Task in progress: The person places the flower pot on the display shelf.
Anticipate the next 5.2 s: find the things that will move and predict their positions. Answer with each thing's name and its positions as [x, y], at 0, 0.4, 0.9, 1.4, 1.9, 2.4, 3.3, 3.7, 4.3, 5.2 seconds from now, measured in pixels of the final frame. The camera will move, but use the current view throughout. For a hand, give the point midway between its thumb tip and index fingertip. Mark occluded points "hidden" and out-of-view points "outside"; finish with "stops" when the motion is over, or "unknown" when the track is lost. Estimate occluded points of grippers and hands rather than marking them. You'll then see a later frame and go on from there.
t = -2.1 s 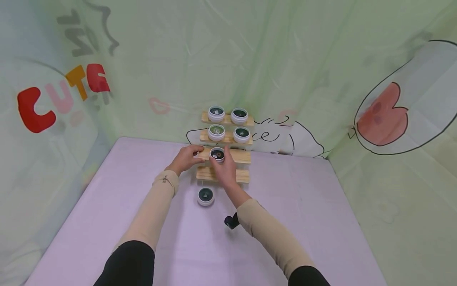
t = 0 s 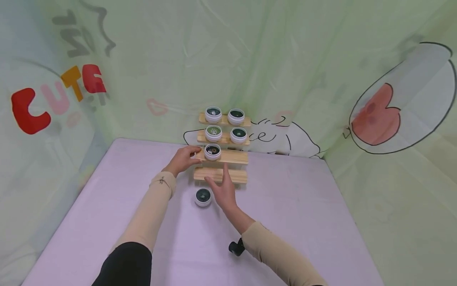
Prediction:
white flower pot with dark green plant: [203, 197] [203, 197] [203, 197] [203, 197] [203, 197] [203, 196] [205, 198] [211, 196] [222, 183] [236, 158]
right hand: [227, 169] [223, 187] [220, 197] [217, 196] [216, 195] [215, 193] [217, 194] [222, 192] [233, 178] [247, 153]

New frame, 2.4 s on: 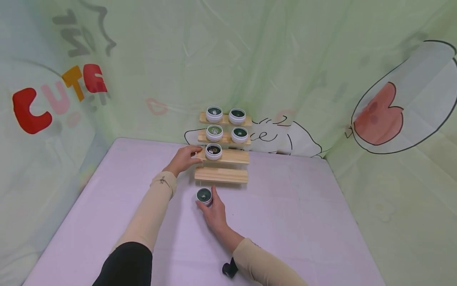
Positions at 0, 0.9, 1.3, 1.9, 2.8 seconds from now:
white flower pot with dark green plant: [204, 196] [206, 198] [212, 196] [222, 183] [237, 157]
right hand: [216, 193] [218, 194] [223, 192] [234, 178] [248, 153]

